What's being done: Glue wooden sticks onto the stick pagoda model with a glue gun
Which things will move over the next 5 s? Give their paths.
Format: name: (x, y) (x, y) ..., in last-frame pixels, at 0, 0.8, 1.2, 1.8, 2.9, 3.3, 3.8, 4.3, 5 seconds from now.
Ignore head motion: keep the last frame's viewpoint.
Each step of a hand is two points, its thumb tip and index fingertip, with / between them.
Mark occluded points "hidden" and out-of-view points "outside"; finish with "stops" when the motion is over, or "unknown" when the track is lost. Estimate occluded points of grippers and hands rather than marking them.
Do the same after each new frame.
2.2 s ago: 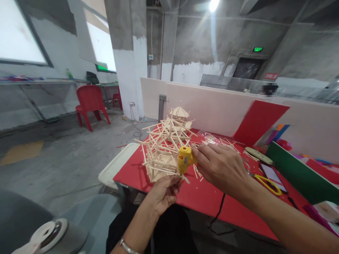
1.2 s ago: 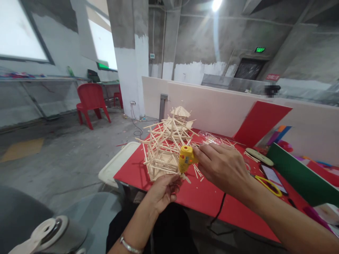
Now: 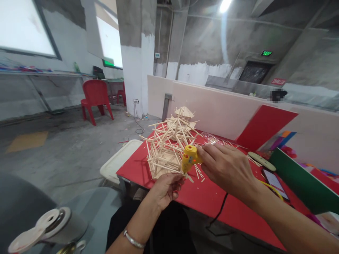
yellow hot glue gun: (192, 157) (190, 158) (190, 159) (189, 159) (189, 159) (189, 159) (189, 158) (189, 158) (233, 166)
right hand: (204, 157)/(199, 152) (202, 158)/(198, 152) (202, 158)/(197, 152) (201, 158)/(197, 153) (201, 158)/(197, 153) (201, 158)/(197, 153) (201, 157)/(196, 151) (200, 158)/(196, 151) (230, 178)/(237, 174)

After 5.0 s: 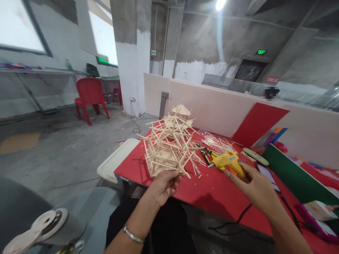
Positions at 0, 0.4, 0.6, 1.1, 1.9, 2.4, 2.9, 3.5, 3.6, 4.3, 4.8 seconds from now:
yellow hot glue gun: (228, 162) (228, 188) (228, 188) (233, 192) stops
right hand: (225, 173)/(232, 169) (227, 193)/(233, 197) (228, 189)/(235, 191) (198, 183)/(194, 175) (189, 178)/(187, 169) stops

